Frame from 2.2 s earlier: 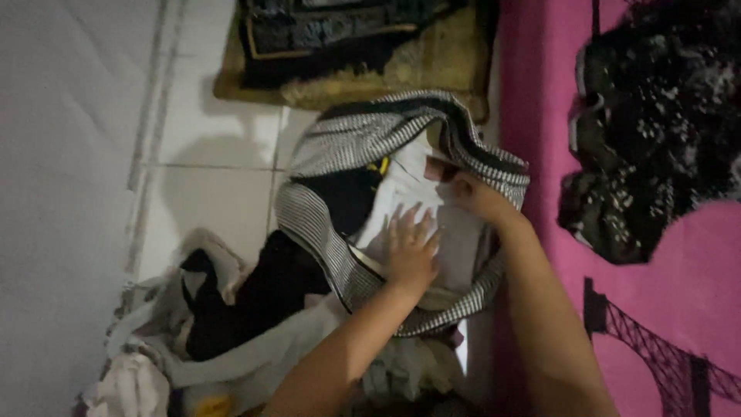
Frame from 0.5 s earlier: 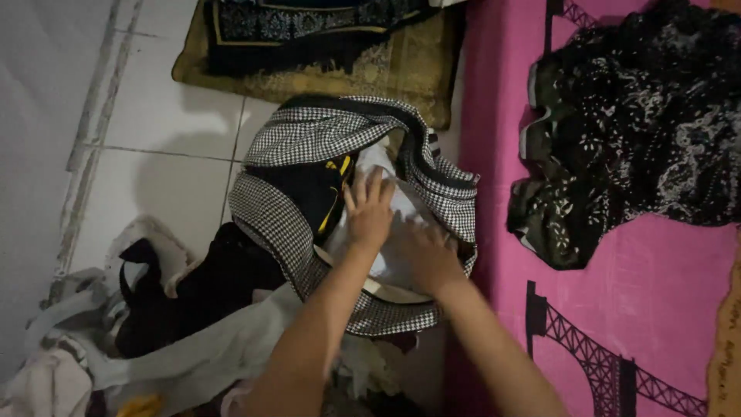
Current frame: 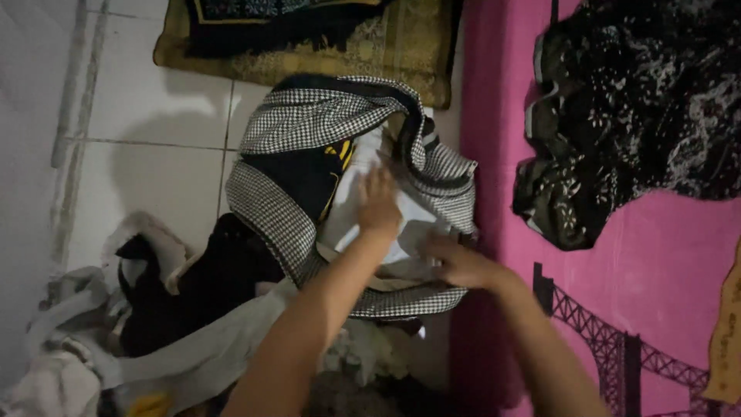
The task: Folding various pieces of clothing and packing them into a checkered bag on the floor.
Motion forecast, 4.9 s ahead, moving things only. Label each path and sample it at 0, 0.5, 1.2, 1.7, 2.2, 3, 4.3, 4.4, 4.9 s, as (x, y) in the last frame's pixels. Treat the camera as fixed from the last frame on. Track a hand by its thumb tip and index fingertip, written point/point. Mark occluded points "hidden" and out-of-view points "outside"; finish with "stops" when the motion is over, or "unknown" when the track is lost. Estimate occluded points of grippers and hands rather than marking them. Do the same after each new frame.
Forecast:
light blue pants with elastic waist: (218, 344) (218, 344) (218, 344) (193, 357) (179, 350) (484, 364) outside outside outside
black and white checkered bag: (350, 195) (343, 209) (314, 189) stops
folded pale denim garment: (376, 214) (366, 226) (356, 268) stops
left hand: (403, 212)/(399, 175) (437, 261)/(437, 230) (403, 222)/(408, 217) (179, 303)/(173, 275) (182, 321)/(186, 301) (557, 295)/(552, 273) outside/(687, 415) outside outside
right hand: (425, 280)/(416, 256) (459, 322)/(436, 312) (399, 238)/(387, 227) (198, 320)/(191, 310) (172, 319)/(186, 303) (592, 390)/(632, 319) outside outside outside

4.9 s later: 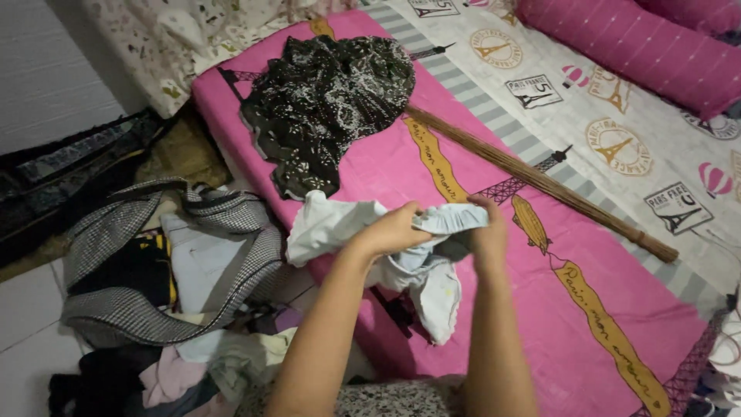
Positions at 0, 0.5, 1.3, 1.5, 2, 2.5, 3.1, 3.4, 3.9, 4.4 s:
light blue pants with elastic waist: (415, 246) (415, 244) (425, 250) (421, 246) (429, 245) (447, 239) (421, 250) (435, 243) (428, 241) (432, 222)
left hand: (433, 231)/(429, 209) (412, 207)/(411, 188) (431, 256)/(433, 223) (408, 218)/(396, 189) (414, 222)/(401, 195) (441, 233)/(431, 209) (400, 218)/(391, 192) (436, 225)/(442, 208) (415, 209)/(420, 186) (398, 200)/(391, 167)
right hand: (471, 210)/(469, 198) (453, 226)/(452, 209) (463, 216)/(454, 214) (455, 220)/(445, 212) (443, 226)/(439, 203) (468, 213)/(473, 199) (430, 237)/(425, 221) (453, 215)/(457, 203) (444, 231)/(434, 208) (449, 218)/(463, 195)

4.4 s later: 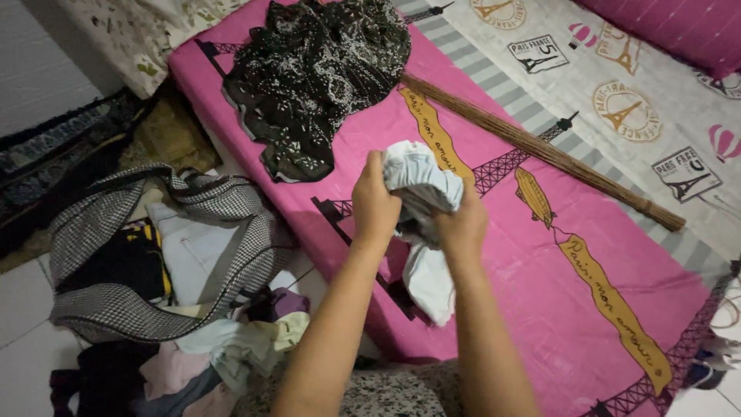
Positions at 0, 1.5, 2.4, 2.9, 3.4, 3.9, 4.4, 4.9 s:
light blue pants with elastic waist: (423, 208) (432, 215) (421, 209) (415, 236) (411, 234) (432, 219) (444, 212) (428, 219)
left hand: (387, 186)/(379, 152) (432, 202)/(425, 180) (410, 190)/(399, 171) (423, 225)/(417, 192) (407, 183)/(416, 186) (426, 197)/(414, 184) (409, 190)/(411, 161) (403, 178)/(402, 174)
right hand: (440, 203)/(454, 179) (445, 204)/(457, 181) (439, 209)/(446, 184) (436, 202)/(428, 199) (436, 203)/(420, 196) (448, 194)/(445, 181) (465, 205)/(461, 187) (438, 198)/(446, 199)

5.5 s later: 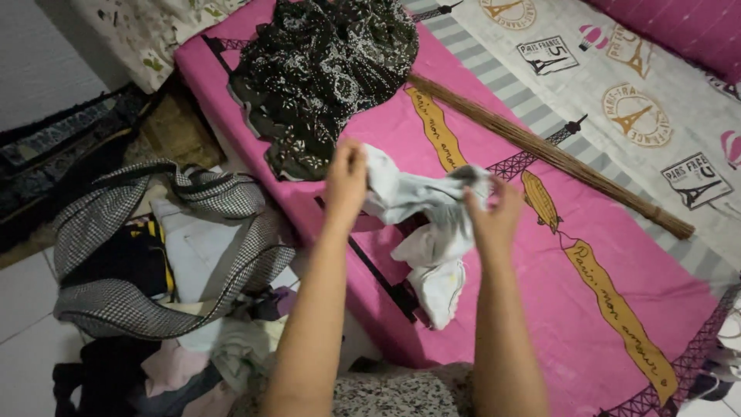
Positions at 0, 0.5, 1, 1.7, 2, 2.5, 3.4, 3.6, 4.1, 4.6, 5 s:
light blue pants with elastic waist: (434, 218) (434, 228) (435, 234) (434, 235) (438, 232) (432, 217) (431, 228) (432, 211) (420, 206) (429, 237) (409, 243)
left hand: (363, 151)/(363, 149) (420, 199)/(417, 193) (438, 187)/(429, 180) (440, 193)/(437, 179) (442, 205)/(441, 186) (410, 168)/(391, 150) (429, 224)/(422, 212) (411, 190)/(413, 180) (380, 202)/(372, 188) (433, 199)/(427, 179) (434, 206)/(419, 181)
right hand: (466, 192)/(490, 178) (468, 185)/(467, 186) (460, 186)/(458, 187) (456, 193)/(457, 175) (471, 184)/(464, 173) (493, 184)/(488, 180) (490, 184)/(489, 181) (498, 182)/(487, 178) (452, 204)/(453, 195) (492, 188)/(500, 178) (441, 212)/(444, 192)

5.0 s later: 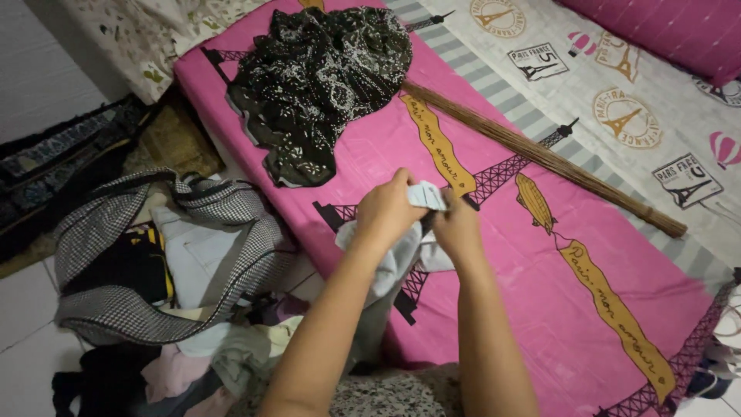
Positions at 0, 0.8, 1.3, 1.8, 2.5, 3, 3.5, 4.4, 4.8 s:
light blue pants with elastic waist: (403, 246) (411, 253) (417, 257) (415, 253) (422, 251) (422, 257) (416, 250) (434, 237) (436, 249)
left hand: (425, 208)/(411, 184) (409, 220)/(409, 195) (433, 229)/(422, 199) (444, 217)/(433, 191) (438, 226)/(431, 196) (460, 223)/(457, 198) (418, 204)/(412, 179) (442, 226)/(435, 196) (452, 219)/(444, 191)
right hand: (433, 214)/(436, 195) (456, 217)/(448, 190) (466, 204)/(470, 183) (446, 209)/(458, 186) (461, 204)/(468, 187) (459, 199)/(464, 186) (434, 217)/(445, 188) (468, 202)/(475, 187) (460, 208)/(469, 186)

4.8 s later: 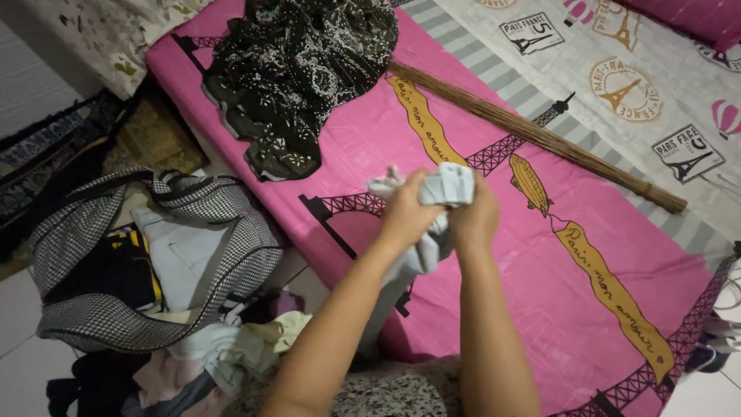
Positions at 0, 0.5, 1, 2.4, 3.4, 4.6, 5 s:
light blue pants with elastic waist: (426, 237) (419, 230) (431, 225) (419, 216) (409, 218) (414, 236) (415, 230)
left hand: (442, 206)/(434, 176) (409, 191)/(402, 176) (446, 221)/(439, 176) (393, 168)/(392, 158) (317, 141)/(315, 134) (421, 184)/(420, 171) (386, 170)/(396, 162)
right hand: (451, 194)/(460, 171) (449, 185)/(454, 167) (468, 181)/(472, 164) (441, 202)/(462, 146) (509, 197)/(536, 197) (446, 182)/(447, 173) (469, 176)/(455, 178)

